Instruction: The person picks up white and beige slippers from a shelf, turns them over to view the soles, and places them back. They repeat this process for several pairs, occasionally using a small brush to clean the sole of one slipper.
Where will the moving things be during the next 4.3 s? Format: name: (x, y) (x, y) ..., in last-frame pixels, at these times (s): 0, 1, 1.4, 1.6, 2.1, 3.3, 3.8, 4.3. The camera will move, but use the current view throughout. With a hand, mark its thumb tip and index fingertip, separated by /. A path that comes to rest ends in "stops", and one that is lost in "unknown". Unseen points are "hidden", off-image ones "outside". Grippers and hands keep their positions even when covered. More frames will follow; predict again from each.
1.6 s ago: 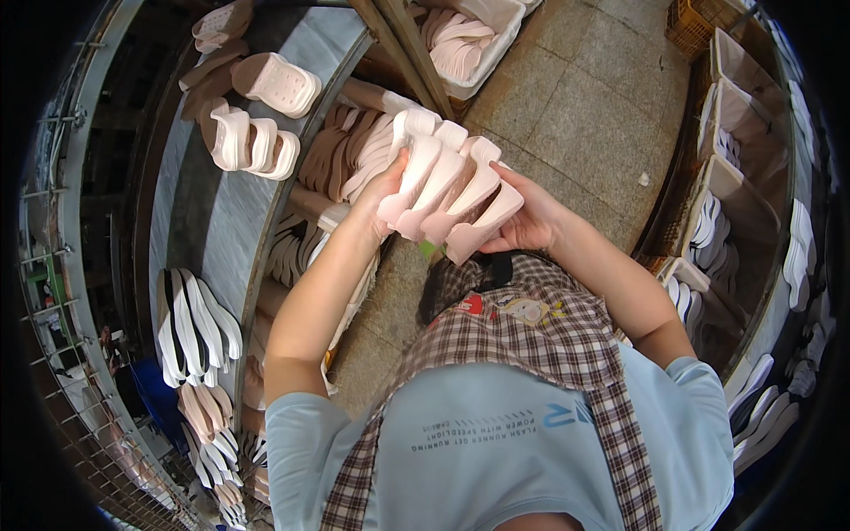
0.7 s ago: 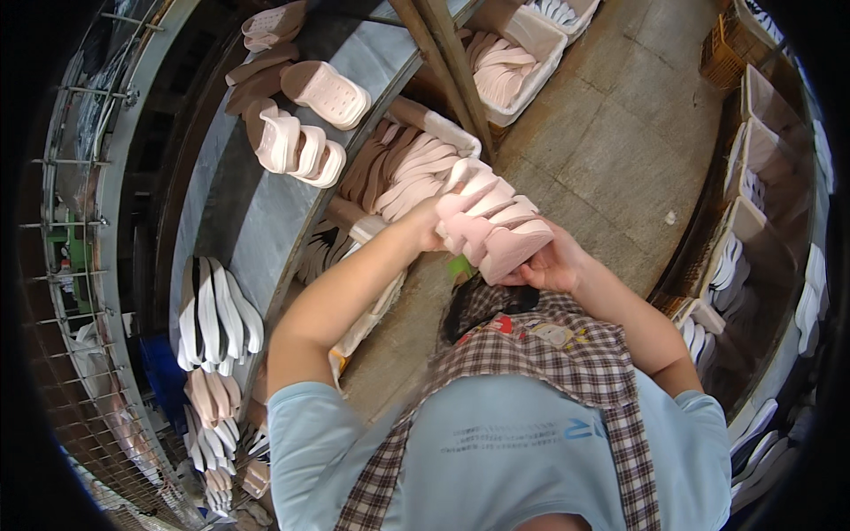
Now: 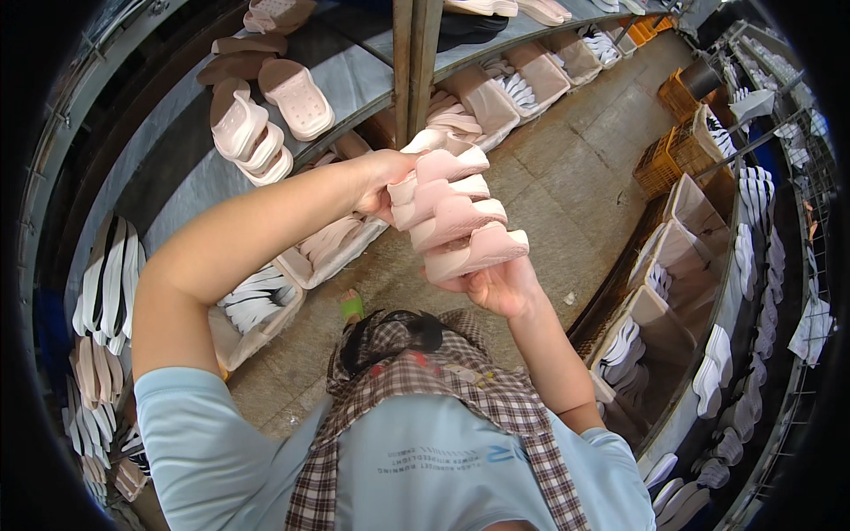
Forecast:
stack of pale pink shoe soles: (445, 194) (441, 189) (416, 194) (359, 198) (164, 232) (400, 238) (402, 203) (385, 172)
pale pink perforated shoe sole: (478, 252) (478, 248) (470, 227) (429, 204) (398, 217) (194, 188) stops
left hand: (441, 158)/(461, 179) (430, 147)/(451, 172) (393, 185)/(416, 193) (333, 207)/(362, 202) (160, 266)/(181, 236) (368, 203)/(399, 218) (372, 212)/(382, 196) (363, 201)/(359, 177)
right hand: (495, 217)/(449, 215) (489, 212)/(441, 215) (470, 204)/(452, 195) (418, 203)/(438, 173) (391, 210)/(404, 179) (445, 213)/(411, 227) (441, 222)/(425, 201) (441, 235)/(453, 175)

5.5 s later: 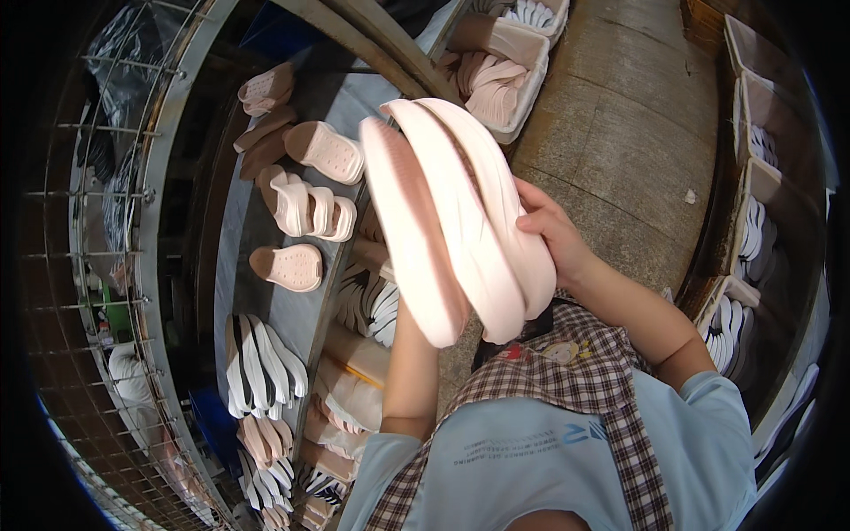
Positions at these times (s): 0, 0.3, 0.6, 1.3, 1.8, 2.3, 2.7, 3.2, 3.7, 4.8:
stack of pale pink shoe soles: (454, 219) (425, 229) (425, 230) (444, 217) (320, 145) (316, 151) (314, 141) stops
pale pink perforated shoe sole: (287, 265) (287, 265) (287, 265) (287, 265) (287, 265) (290, 266) (287, 287) (295, 325) (321, 298) (427, 278)
left hand: (432, 235)/(445, 210) (368, 244)/(384, 221) (370, 245)/(379, 230) (422, 219)/(420, 187) (231, 252)/(204, 245) (301, 259)/(299, 246) (277, 275)/(279, 271) (309, 296)/(288, 288) (308, 285)/(303, 278) (400, 270)/(406, 268)
right hand: (520, 218)/(492, 172) (548, 202)/(505, 185) (548, 199)/(505, 186) (474, 174)/(459, 171) (321, 114)/(319, 131) (316, 122)/(331, 133) (354, 106)/(362, 113) (526, 316)/(528, 315) (546, 301)/(547, 299) (551, 296)/(543, 292)

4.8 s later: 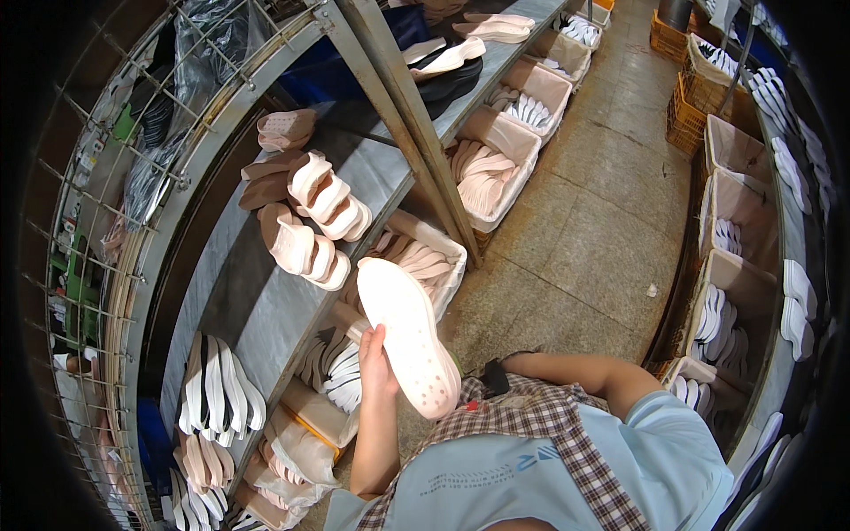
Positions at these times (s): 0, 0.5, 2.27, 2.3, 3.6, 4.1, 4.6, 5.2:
pale pink perforated shoe sole: (406, 336) (416, 329) (417, 334) (415, 335) (429, 336) (312, 342) (275, 306) (273, 306)
thin red pen-like tool: hidden hidden hidden hidden (446, 264) (525, 351) hidden hidden
left hand: (381, 326)/(386, 326) (390, 320)/(390, 320) (391, 327)/(385, 321) (390, 328)/(384, 322) (413, 337)/(394, 323) (279, 344)/(287, 338) (250, 302)/(262, 301) (330, 362)/(305, 344)
right hand: (510, 375)/(502, 371) (512, 373)/(509, 371) (510, 362)/(509, 357) (517, 359)/(515, 354) (479, 276)/(473, 266) (524, 367)/(522, 359) (525, 379)/(526, 375) (460, 137)/(455, 124)

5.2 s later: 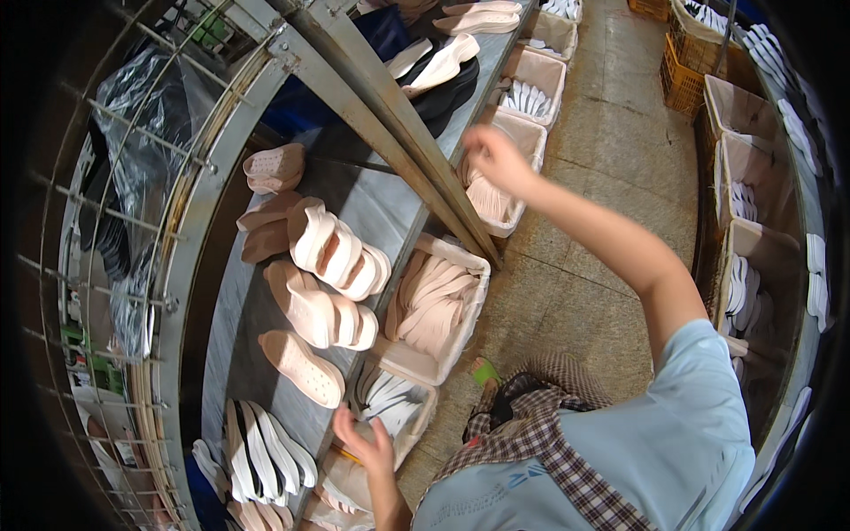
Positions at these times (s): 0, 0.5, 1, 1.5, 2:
pink shoe sole with a dark dot: (442, 64) (457, 38) (592, 247) (425, 494) outside
left hand: (374, 419)/(345, 408) (408, 404)/(390, 387) (522, 381)/(521, 362) (449, 523)/(435, 521) outside
right hand: (472, 157)/(464, 142) (475, 48)/(477, 36) (637, 269)/(635, 241) (449, 523)/(436, 508) outside

